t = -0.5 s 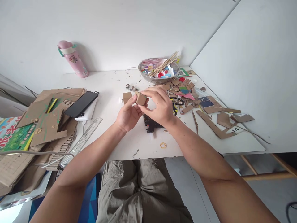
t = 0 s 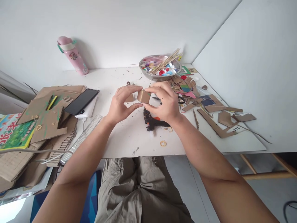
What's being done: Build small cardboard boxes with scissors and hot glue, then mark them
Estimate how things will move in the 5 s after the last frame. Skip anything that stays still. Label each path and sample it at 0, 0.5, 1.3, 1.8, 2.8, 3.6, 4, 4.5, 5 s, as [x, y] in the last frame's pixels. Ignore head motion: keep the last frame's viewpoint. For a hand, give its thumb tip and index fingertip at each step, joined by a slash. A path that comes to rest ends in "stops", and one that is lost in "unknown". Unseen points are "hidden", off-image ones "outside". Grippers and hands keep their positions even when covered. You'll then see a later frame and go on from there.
small cardboard box: [144, 97] [143, 97] [140, 97] [143, 101] [135, 90] [140, 95] [135, 90] stops
left hand: [145, 93]/[136, 87] [142, 105]/[141, 91] [142, 104]/[139, 92] [144, 107]/[143, 95] [137, 96]/[133, 87] [142, 100]/[138, 90] [133, 93]/[136, 89] [129, 83]/[132, 89] [129, 82]/[134, 89]
right hand: [142, 99]/[138, 91] [141, 102]/[138, 91] [140, 103]/[143, 87] [144, 95]/[140, 97] [188, 72]/[193, 82] [150, 94]/[146, 92] [152, 88]/[150, 85] [148, 91]/[155, 87] [146, 94]/[152, 90]

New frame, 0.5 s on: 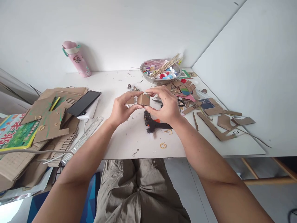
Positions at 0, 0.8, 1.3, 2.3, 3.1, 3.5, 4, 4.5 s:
small cardboard box: [144, 100] [141, 100] [143, 104] [136, 94] [141, 98] [136, 94] stops
left hand: [142, 108]/[142, 94] [143, 107]/[140, 95] [144, 110]/[144, 98] [138, 99]/[134, 90] [143, 104]/[139, 94] [134, 96]/[137, 92] [131, 86]/[133, 93] [131, 85]/[135, 92]
right hand: [142, 105]/[139, 94] [141, 105]/[144, 91] [145, 98]/[141, 100] [188, 77]/[192, 87] [151, 97]/[147, 95] [152, 92]/[151, 89] [148, 95]/[155, 91] [147, 97]/[152, 93]

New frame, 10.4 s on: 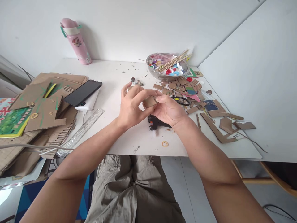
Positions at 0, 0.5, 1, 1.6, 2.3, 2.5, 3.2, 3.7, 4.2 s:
black-handled scissors: [175, 100] [175, 100] [175, 100] [175, 100] [165, 86] [165, 78] [139, 96] stops
small cardboard box: [149, 102] [144, 96] [141, 93] [138, 92] [136, 90] [135, 90] [127, 84] stops
left hand: [148, 102]/[153, 95] [147, 97]/[146, 91] [142, 94]/[143, 88] [138, 94]/[140, 89] [136, 92]/[139, 86] [134, 91]/[137, 86] [125, 87]/[129, 79] stops
right hand: [150, 98]/[153, 98] [147, 95]/[150, 93] [150, 95]/[149, 101] [176, 104]/[171, 100] [170, 84]/[172, 89] [169, 91]/[166, 88] [144, 105]/[142, 95] stops

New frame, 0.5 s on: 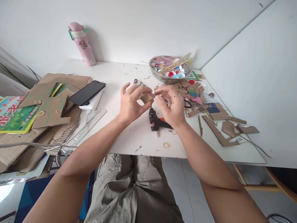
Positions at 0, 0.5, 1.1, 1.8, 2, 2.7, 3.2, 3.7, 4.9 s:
black-handled scissors: [187, 104] [187, 104] [187, 104] [168, 87] [171, 80] [144, 97] [145, 97] [146, 98] [147, 100]
small cardboard box: [147, 97] [143, 95] [141, 94] [139, 91] [137, 91] [130, 85] stops
left hand: [150, 98]/[149, 93] [144, 95]/[145, 90] [140, 95]/[142, 90] [139, 93]/[141, 88] [137, 92]/[140, 87] [128, 88]/[132, 80] stops
right hand: [150, 96]/[153, 95] [153, 96]/[152, 102] [178, 105]/[173, 102] [173, 86]/[174, 91] [171, 93]/[168, 90] [146, 105]/[145, 96] [146, 105]/[144, 97] [144, 106]/[144, 98] [146, 109]/[144, 103]

